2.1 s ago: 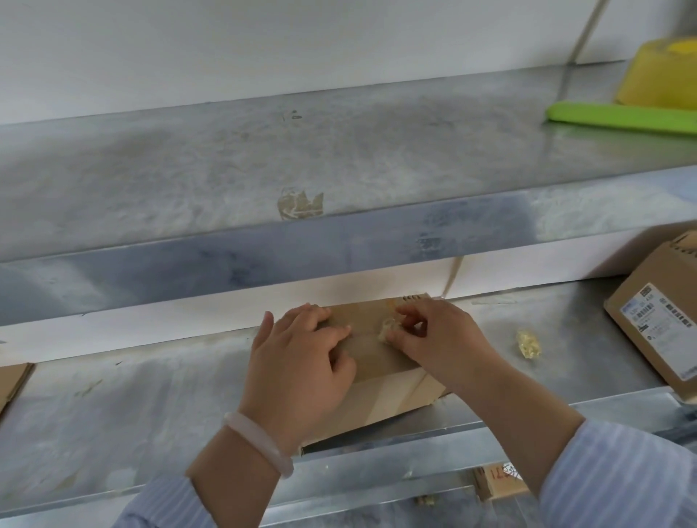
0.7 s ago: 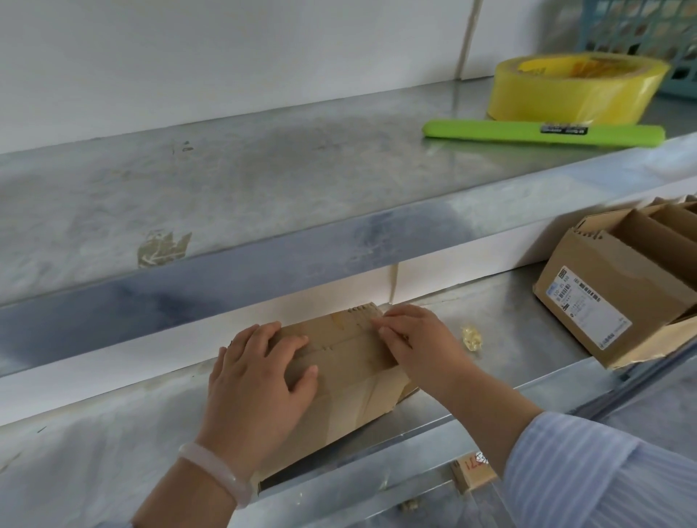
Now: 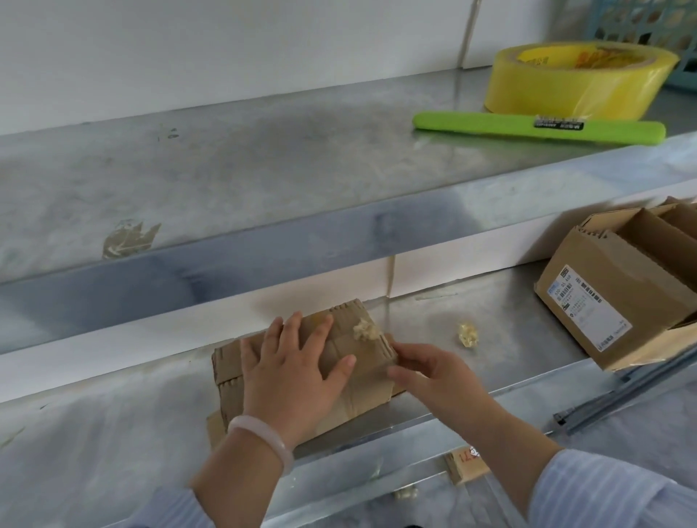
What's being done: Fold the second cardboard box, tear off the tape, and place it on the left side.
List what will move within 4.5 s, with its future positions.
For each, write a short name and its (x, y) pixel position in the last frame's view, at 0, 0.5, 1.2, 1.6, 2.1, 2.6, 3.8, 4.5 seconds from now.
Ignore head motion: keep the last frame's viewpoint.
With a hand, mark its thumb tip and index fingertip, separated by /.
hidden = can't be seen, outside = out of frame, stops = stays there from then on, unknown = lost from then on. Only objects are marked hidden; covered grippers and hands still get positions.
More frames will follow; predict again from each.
left hand: (349, 356)/(326, 310) (347, 351)/(323, 315) (348, 353)/(326, 315) (350, 355)/(330, 321) stops
right hand: (386, 372)/(381, 350) (391, 362)/(395, 367) (380, 330)/(389, 322) (381, 323)/(385, 326) (388, 328)/(373, 324) (354, 303)/(354, 311) (373, 316)/(374, 325) (354, 333)/(353, 339)

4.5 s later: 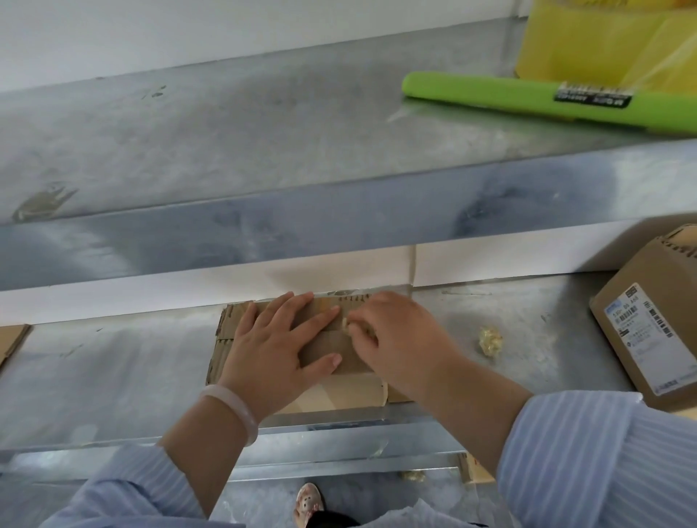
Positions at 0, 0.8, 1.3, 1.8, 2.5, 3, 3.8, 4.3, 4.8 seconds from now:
cardboard box with handwritten label: (302, 355) (302, 355) (302, 355) (302, 355) (302, 355) (302, 355) (304, 364) (309, 351) (334, 351)
crumpled strip of clear tape: (348, 326) (382, 324) (438, 327) (501, 299) (511, 285) (512, 293) (513, 306) stops
left hand: (336, 350)/(335, 307) (334, 350)/(334, 305) (334, 349)/(333, 308) (334, 349)/(332, 308) (336, 349)/(332, 308) (328, 331)/(318, 292) (221, 343)/(230, 347) (277, 355)/(253, 300) (238, 388)/(262, 352)
right hand: (347, 321)/(349, 326) (373, 321)/(383, 323) (435, 320)/(437, 319) (503, 300)/(511, 300) (533, 304)/(514, 299) (491, 288)/(476, 286) (344, 361)/(356, 308) (350, 335)/(368, 296) (453, 355)/(430, 326)

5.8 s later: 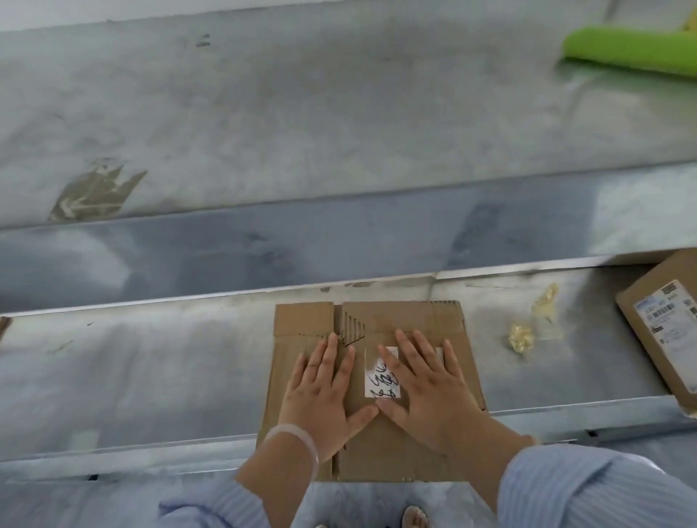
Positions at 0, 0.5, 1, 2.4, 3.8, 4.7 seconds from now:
cardboard box with handwritten label: (368, 390) (368, 389) (372, 390) (370, 395) (46, 427) outside
left hand: (377, 403)/(351, 341) (349, 384)/(334, 333) (333, 382)/(320, 335) (326, 406)/(304, 357) (0, 454)/outside outside
right hand: (376, 395)/(380, 341) (385, 383)/(405, 326) (415, 387)/(433, 333) (438, 405)/(455, 342) (116, 420)/(163, 364) outside

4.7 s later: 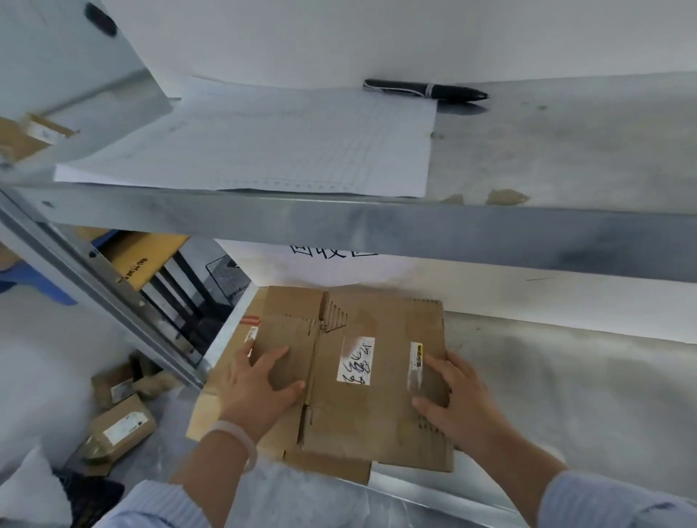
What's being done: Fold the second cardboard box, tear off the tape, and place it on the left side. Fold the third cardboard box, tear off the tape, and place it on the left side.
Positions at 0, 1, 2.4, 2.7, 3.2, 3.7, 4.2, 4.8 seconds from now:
cardboard box with handwritten label: (351, 376) (280, 361) hidden hidden hidden hidden hidden hidden
left hand: (303, 381)/(284, 346) (278, 372)/(281, 333) outside outside unknown
right hand: (413, 397)/(426, 352) (324, 391)/(358, 345) unknown

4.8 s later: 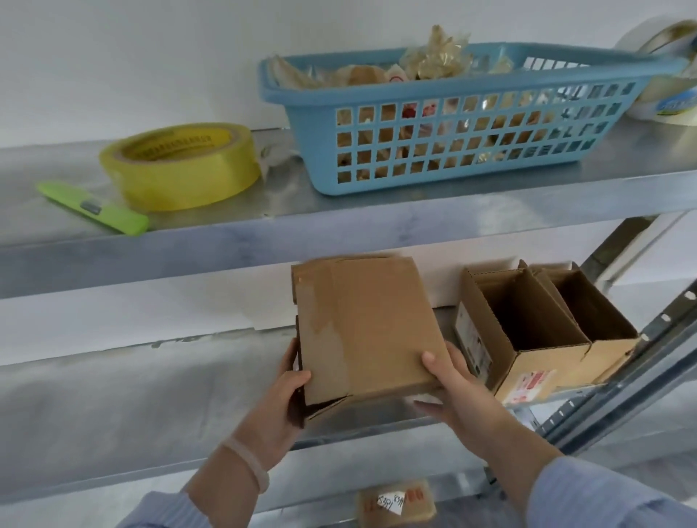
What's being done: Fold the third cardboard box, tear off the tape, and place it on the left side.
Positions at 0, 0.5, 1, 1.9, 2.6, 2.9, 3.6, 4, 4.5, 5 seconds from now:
cardboard box with printed shipping label: (368, 334) (273, 377) (247, 380) (265, 361) (264, 361) (263, 363) (264, 364) (265, 365) (265, 369) (258, 374)
strip of clear packing tape: hidden hidden (160, 386) (182, 375) (174, 389) (165, 380) (174, 356) (168, 358) (167, 361) (159, 367)
left hand: (314, 371)/(311, 338) (170, 335)/(208, 339) (132, 386)/(158, 348) (168, 384)/(175, 374) (155, 398)/(151, 410) (144, 390)/(141, 396) (149, 351)/(146, 352) (147, 363)/(153, 358) (169, 331)/(189, 340) (180, 329)/(180, 334)
right hand: (423, 355)/(420, 336) (302, 409)/(295, 335) (266, 398)/(276, 320) (205, 381)/(205, 340) (198, 389)/(209, 348) (197, 390)/(206, 348) (195, 393)/(204, 350) (198, 397)/(204, 354) (188, 364)/(195, 347) (190, 368)/(184, 360)

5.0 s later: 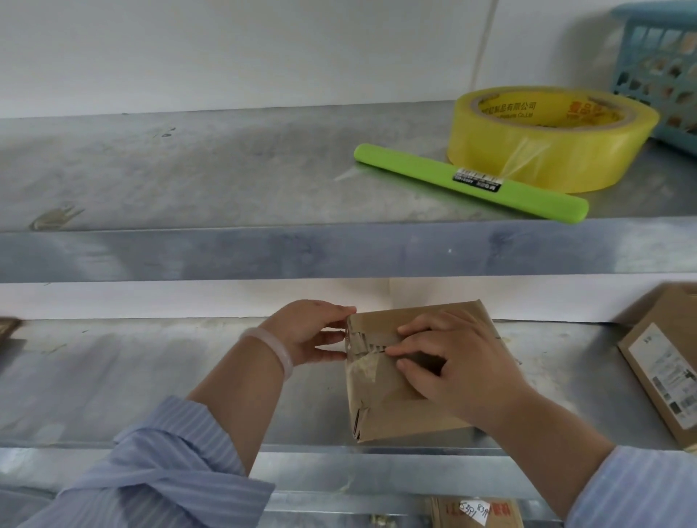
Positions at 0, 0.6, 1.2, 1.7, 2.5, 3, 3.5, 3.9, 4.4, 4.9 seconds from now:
left hand: (360, 313)/(356, 318) (341, 280)/(337, 305) (351, 297)/(350, 309) (359, 302)/(362, 306) (348, 318)/(347, 324) (346, 302)/(349, 315) (332, 296)/(337, 302) (336, 321)/(337, 318) (340, 321)/(345, 328) (361, 343)/(343, 328)

